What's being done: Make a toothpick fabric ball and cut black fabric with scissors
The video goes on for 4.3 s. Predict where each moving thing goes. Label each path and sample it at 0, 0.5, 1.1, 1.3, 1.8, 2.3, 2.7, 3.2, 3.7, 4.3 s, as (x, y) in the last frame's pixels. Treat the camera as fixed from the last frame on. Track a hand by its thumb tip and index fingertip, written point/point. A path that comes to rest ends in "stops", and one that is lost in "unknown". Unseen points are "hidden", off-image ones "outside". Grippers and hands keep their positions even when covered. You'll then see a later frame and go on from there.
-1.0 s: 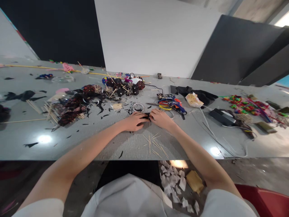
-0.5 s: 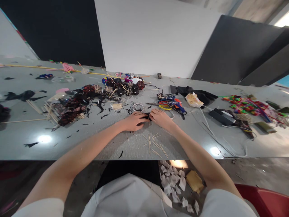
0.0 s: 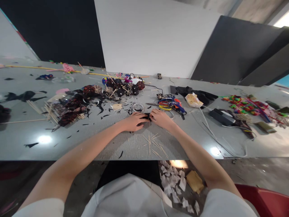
blue hot glue gun: (177, 106) (177, 106) (177, 106) (177, 106) (177, 106) (175, 105) (177, 104) (180, 101) (182, 97) (162, 103)
right hand: (150, 117)/(150, 117) (151, 117)/(150, 118) (151, 117)/(151, 117) (150, 117)/(150, 117) (169, 109)/(175, 106) (172, 107)/(177, 105) (175, 106)/(181, 104) (179, 101)/(185, 99) (181, 98)/(184, 100) (162, 109)/(165, 105)

